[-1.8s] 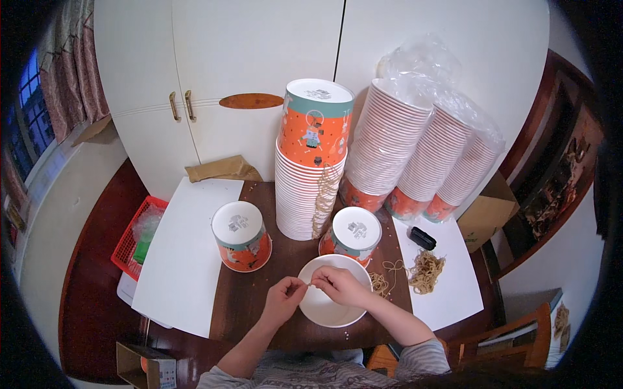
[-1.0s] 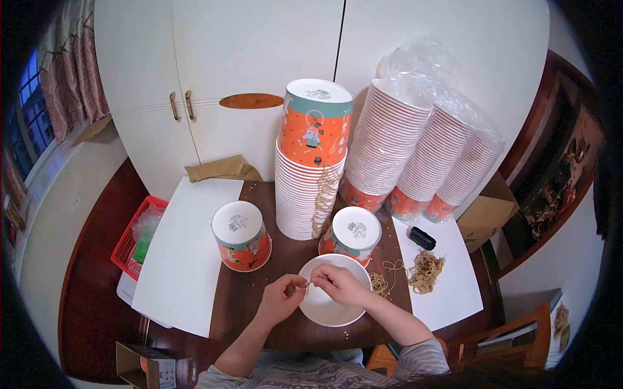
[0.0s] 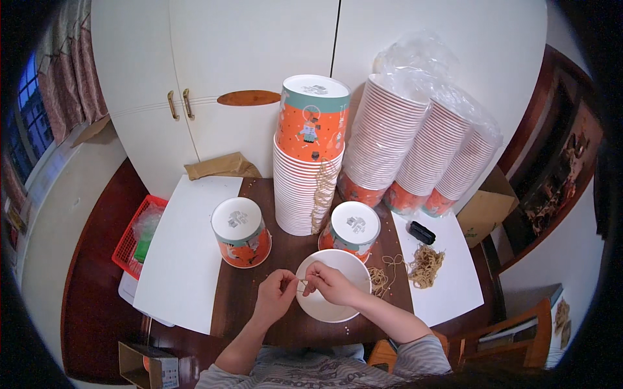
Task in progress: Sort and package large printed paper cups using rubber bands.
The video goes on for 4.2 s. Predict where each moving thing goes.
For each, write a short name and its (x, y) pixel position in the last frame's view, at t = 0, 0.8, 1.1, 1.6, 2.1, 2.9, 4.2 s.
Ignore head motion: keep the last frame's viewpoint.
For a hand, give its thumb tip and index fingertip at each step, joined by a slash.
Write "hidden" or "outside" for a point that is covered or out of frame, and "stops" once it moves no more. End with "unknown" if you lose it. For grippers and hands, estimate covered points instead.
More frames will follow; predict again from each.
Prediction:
left hand: (296, 282)/(294, 279) (291, 282)/(288, 279) (298, 286)/(296, 279) (302, 285)/(303, 281) (303, 287)/(303, 288) (295, 286)/(294, 283) (304, 290)/(303, 285)
right hand: (308, 276)/(308, 279) (308, 279)/(308, 280) (310, 278)/(309, 275) (311, 279)/(309, 278) (311, 278)/(314, 275) (302, 290)/(302, 284) (314, 286)/(313, 283)

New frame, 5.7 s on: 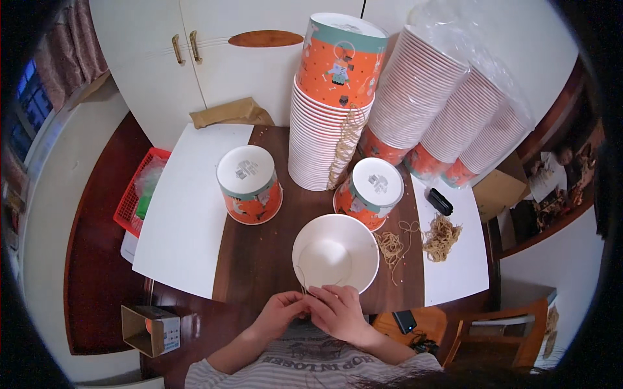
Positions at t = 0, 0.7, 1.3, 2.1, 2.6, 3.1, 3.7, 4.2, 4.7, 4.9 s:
large orange printed paper cup: (336, 254) (331, 251) (327, 255) (348, 253) (347, 252) (346, 246) (345, 247) (348, 246) (372, 225) (395, 64)
piece of tan twine: (304, 288) (300, 285) (300, 291) (322, 295) (320, 299) (318, 288) (318, 290) (320, 276) (352, 192) (364, 153)
left hand: (305, 300)/(309, 301) (301, 294)/(305, 296) (278, 270)/(279, 277) (315, 283)/(319, 285) (316, 284)/(319, 289) (310, 277)/(314, 281) (316, 277)/(317, 279) (291, 264)/(294, 268) (292, 208)/(302, 196) (289, 58)/(303, 69)
right hand: (315, 315)/(308, 303) (318, 303)/(311, 289) (331, 311)/(320, 303) (318, 316)/(319, 304) (328, 312)/(326, 309) (330, 306)/(326, 304) (327, 311)/(325, 308) (359, 290)/(357, 279) (410, 152)/(401, 151) (414, 32)/(403, 36)

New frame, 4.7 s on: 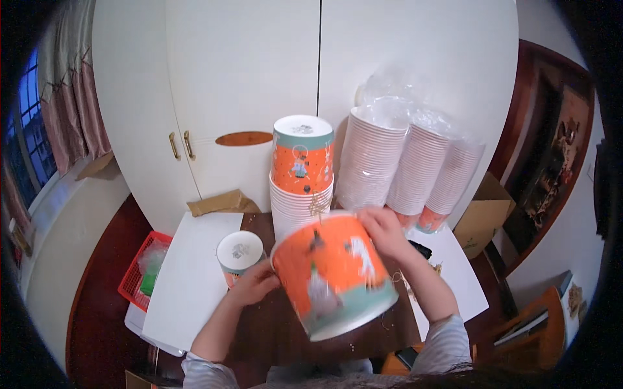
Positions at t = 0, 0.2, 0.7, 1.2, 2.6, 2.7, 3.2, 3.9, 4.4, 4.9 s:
large orange printed paper cup: (333, 274) (333, 158) (307, 131) (303, 149) (305, 154) stops
large orange printed paper cup: (348, 256) (348, 256) (348, 256) (348, 256) (348, 259) (339, 272) (332, 296) (305, 297) stops
piece of tan twine: (326, 257) (332, 226) (341, 167) (325, 168) (320, 198) (320, 198) (320, 198) hidden hidden hidden
left hand: (279, 274)/(286, 265) (263, 164)/(274, 171) (269, 157)/(278, 166) (268, 172)/(272, 182) (296, 291)/(291, 292) (294, 298)/(287, 288) (300, 303)/(293, 291) (291, 320)/(278, 307) (296, 331)/(272, 310) (299, 332)/(279, 313)
right hand: (360, 218)/(355, 219) (351, 121)/(345, 126) (335, 138)/(327, 137) (334, 160)/(327, 157) (359, 269)/(358, 262) (364, 264)/(363, 260) (359, 271)/(353, 275) (380, 293)/(379, 290) (397, 283)/(394, 281) (392, 329)/(384, 327)

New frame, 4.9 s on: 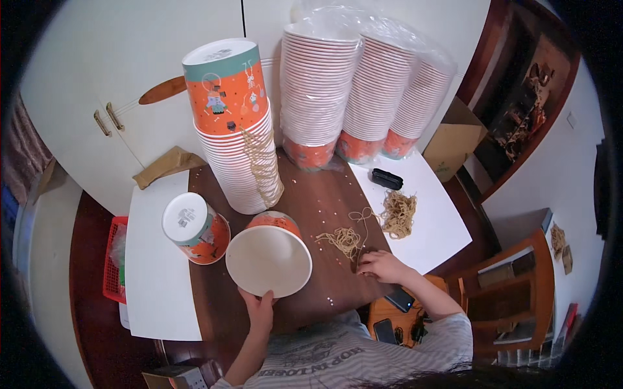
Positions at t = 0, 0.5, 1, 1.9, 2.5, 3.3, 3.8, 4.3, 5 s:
large orange printed paper cup: (270, 256) (261, 261) (263, 257) (272, 256) (274, 261) (275, 261) (258, 264) (260, 274) (250, 279)
piece of tan twine: (358, 258) (348, 258) (325, 273) (320, 278) (322, 279) (304, 294) (298, 292) (299, 278) (300, 269)
left hand: (269, 294)/(243, 276) (269, 299)/(239, 286) (296, 297)/(287, 291) (293, 298)/(284, 289) (285, 299)/(287, 294) (284, 296)/(283, 295) (275, 296)/(279, 296) (278, 266)/(286, 268) (293, 251)/(295, 246)
right hand: (370, 273)/(361, 272) (350, 278)/(351, 274) (299, 288)/(299, 285) (295, 294)/(296, 286) (296, 296)/(298, 290) (298, 300)/(298, 286) (294, 295)/(296, 264) (299, 280)/(300, 256) (313, 274)/(316, 269)

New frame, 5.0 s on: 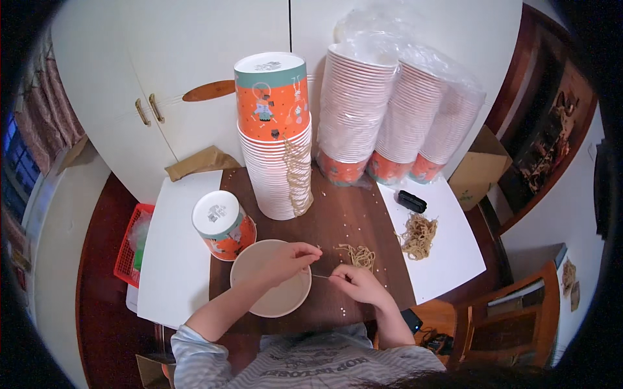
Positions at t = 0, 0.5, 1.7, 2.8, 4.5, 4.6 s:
piece of tan twine: (320, 275) (324, 257) (315, 258) stops
left hand: (316, 257)/(319, 253) (320, 268)/(320, 267) (313, 262)/(307, 257) (304, 265)/(301, 261) (310, 264)/(309, 261) (310, 264)/(309, 261)
right hand: (331, 281)/(335, 278) (335, 258)/(331, 254) (316, 266)/(318, 259) stops

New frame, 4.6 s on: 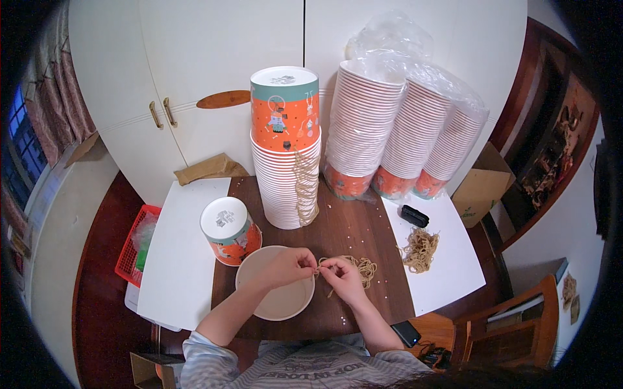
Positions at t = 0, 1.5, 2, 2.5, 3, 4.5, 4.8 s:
large orange printed paper cup: (275, 283) (275, 283) (275, 283) (275, 283) (275, 283) (279, 266) (280, 266)
piece of tan twine: (318, 268) (321, 269) (322, 270) (319, 271) (319, 271) (297, 318) (296, 316)
left hand: (313, 272)/(313, 268) (320, 272)/(318, 265) (317, 269)/(315, 267) (314, 261)/(313, 261) (309, 258)/(308, 258) (277, 321)/(275, 315) (296, 327)/(295, 323)
right hand: (320, 270)/(321, 266) (325, 267)/(326, 264) (325, 269)/(326, 266) (325, 273)/(326, 273) (326, 277)/(327, 275) (299, 332)/(296, 331) (298, 331)/(296, 330)

